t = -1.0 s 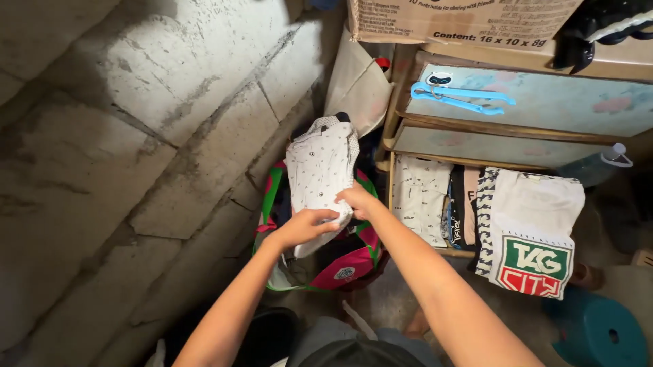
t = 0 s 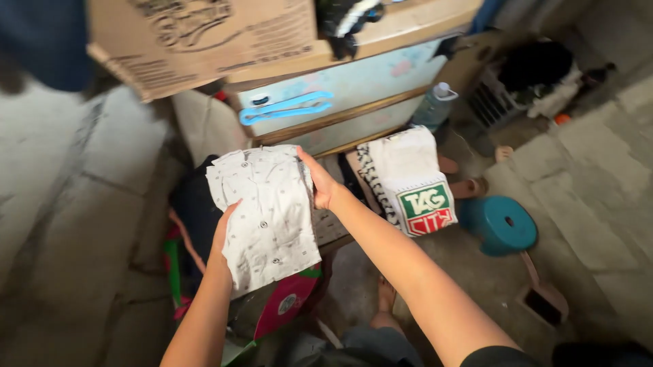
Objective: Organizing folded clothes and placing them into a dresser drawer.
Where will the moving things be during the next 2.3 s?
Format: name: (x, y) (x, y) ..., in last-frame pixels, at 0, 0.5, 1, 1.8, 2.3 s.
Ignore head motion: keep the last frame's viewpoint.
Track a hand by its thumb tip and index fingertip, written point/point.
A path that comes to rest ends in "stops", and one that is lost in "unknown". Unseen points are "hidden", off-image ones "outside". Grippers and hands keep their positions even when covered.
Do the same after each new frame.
folded white patterned shirt: (267, 216) (349, 225) (344, 213) (340, 206) (339, 210)
left hand: (241, 200)/(260, 197) (312, 201)/(323, 199) (323, 199)/(317, 192) (322, 176)/(309, 165) (334, 195)/(319, 178)
right hand: (295, 150)/(271, 169) (360, 207)/(353, 210) (349, 184)/(345, 189) (333, 184)/(329, 160) (346, 213)/(330, 179)

